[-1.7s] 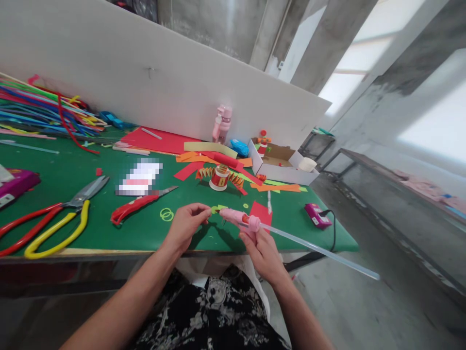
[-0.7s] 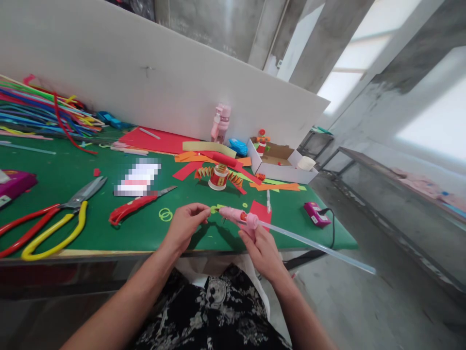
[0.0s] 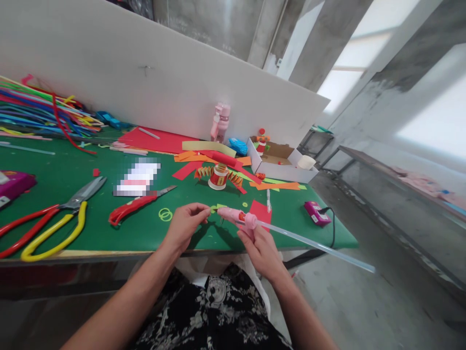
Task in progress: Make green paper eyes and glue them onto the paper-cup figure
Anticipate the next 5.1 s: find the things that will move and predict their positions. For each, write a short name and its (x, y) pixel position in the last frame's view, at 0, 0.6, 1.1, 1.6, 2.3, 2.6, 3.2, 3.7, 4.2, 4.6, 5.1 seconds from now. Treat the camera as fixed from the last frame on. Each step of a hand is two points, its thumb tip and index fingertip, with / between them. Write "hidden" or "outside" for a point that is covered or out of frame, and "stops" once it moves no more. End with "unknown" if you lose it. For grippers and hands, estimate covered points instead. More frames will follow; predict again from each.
pink hot glue gun: (240, 219) (288, 213) (301, 220) stops
round green paper eye: (213, 208) (211, 204) (215, 190) (225, 180) (225, 170) (224, 170) (218, 156) stops
left hand: (216, 209)/(211, 211) (212, 205)/(206, 208) (215, 190)/(208, 191) (226, 180)/(218, 182) (224, 166)/(220, 170) (225, 166)/(221, 171) (221, 154)/(215, 158) (221, 155)/(217, 159) (221, 155)/(218, 160) (221, 155)/(217, 159) (219, 153)/(214, 151)
right hand: (239, 230)/(234, 224) (283, 220)/(280, 227) (283, 197)/(283, 202) (229, 179)/(226, 182) (226, 170)/(226, 174) (224, 168)/(225, 173) (228, 162)/(228, 148) (219, 164)/(219, 153) (219, 163)/(218, 154) (219, 158)/(218, 155) (218, 159)/(219, 153)

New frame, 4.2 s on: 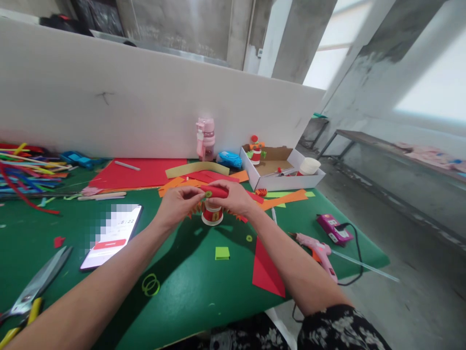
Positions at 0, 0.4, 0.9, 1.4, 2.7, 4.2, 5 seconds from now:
left hand: (208, 193)/(206, 196) (208, 192)/(205, 194) (204, 190)/(200, 185) (200, 185)/(195, 180) (213, 196)/(210, 183) (210, 251)/(213, 253) (254, 235)/(252, 226)
right hand: (208, 201)/(206, 187) (206, 194)/(205, 188) (205, 195)/(206, 186) (221, 182)/(220, 176) (220, 197)/(216, 184) (260, 226)/(252, 222) (297, 287)/(285, 280)

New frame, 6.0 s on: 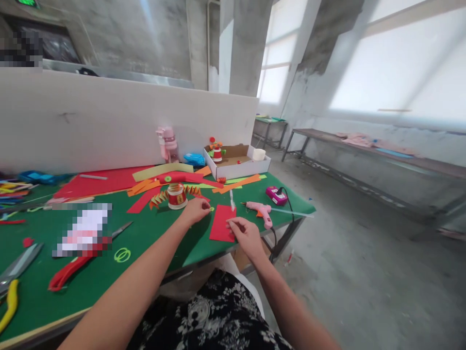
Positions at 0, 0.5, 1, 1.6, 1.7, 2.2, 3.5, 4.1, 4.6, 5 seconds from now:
pink hot glue gun: (261, 210) (261, 210) (261, 210) (261, 210) (261, 210) (260, 208) (215, 231) stops
round green paper eye: (211, 209) (214, 210) (208, 222) (201, 227) (193, 231) (185, 243) stops
left hand: (212, 210)/(210, 204) (214, 210)/(213, 210) (209, 227)/(208, 222) (197, 230)/(199, 231) (189, 240)/(198, 235) (179, 250)/(189, 247) (177, 255)/(189, 245) stops
right hand: (229, 222)/(224, 223) (228, 216)/(225, 218) (206, 221)/(209, 225) (219, 221)/(217, 221) (240, 213)/(238, 213) (263, 217)/(265, 215) (214, 237)/(222, 248) stops

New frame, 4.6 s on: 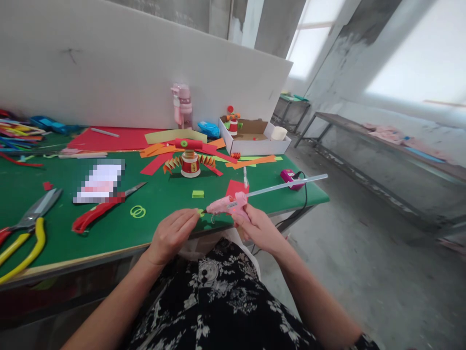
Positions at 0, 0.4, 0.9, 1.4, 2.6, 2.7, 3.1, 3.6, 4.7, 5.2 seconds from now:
pink hot glue gun: (232, 205) (231, 205) (231, 206) (230, 204) (230, 205) (231, 205) (233, 204) (271, 179) stops
round green paper eye: (200, 212) (201, 212) (200, 212) (201, 212) (200, 211) (200, 211) (199, 211) (175, 160) (195, 136) (194, 127)
left hand: (193, 221)/(203, 215) (193, 220)/(204, 215) (192, 220)/(203, 214) (192, 219)/(202, 216) (192, 220)/(203, 214) (192, 220)/(203, 214) (192, 218)/(201, 216) (171, 161)/(168, 164) (195, 136)/(190, 136) (196, 130)/(190, 131)
right hand: (233, 213)/(238, 223) (233, 214)/(236, 221) (233, 214)/(234, 220) (231, 213)/(234, 221) (231, 213)/(233, 221) (232, 213)/(234, 221) (235, 211)/(238, 218) (268, 180)/(279, 190) (204, 142)/(203, 141) (199, 129)/(200, 133)

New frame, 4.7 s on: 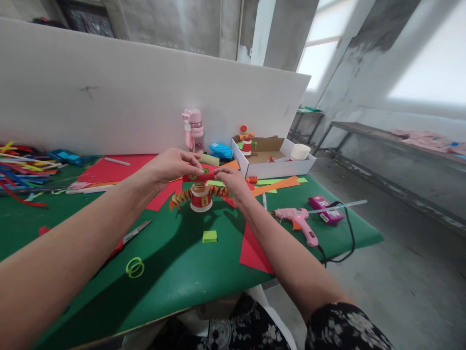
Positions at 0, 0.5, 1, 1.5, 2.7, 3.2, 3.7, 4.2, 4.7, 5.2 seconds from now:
right hand: (216, 174)/(215, 173) (210, 165)/(211, 168) (210, 167)/(212, 170) (208, 170)/(212, 173) (220, 169)/(218, 175) (212, 172)/(210, 178) unknown

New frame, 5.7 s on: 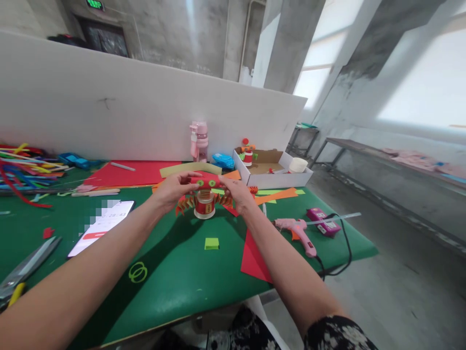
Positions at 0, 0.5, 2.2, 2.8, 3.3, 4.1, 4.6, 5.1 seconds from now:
left hand: (205, 186)/(202, 178) (206, 187)/(203, 177) (193, 177)/(192, 169) (206, 189)/(202, 179) (189, 179)/(186, 181) (200, 189)/(197, 190) (201, 190)/(198, 187) (191, 181)/(190, 172)
right hand: (215, 175)/(218, 186) (214, 173)/(219, 187) (217, 176)/(215, 166) (209, 187)/(204, 177) (223, 181)/(222, 186) (214, 182)/(215, 184) (216, 180)/(216, 183) (225, 173)/(222, 179)

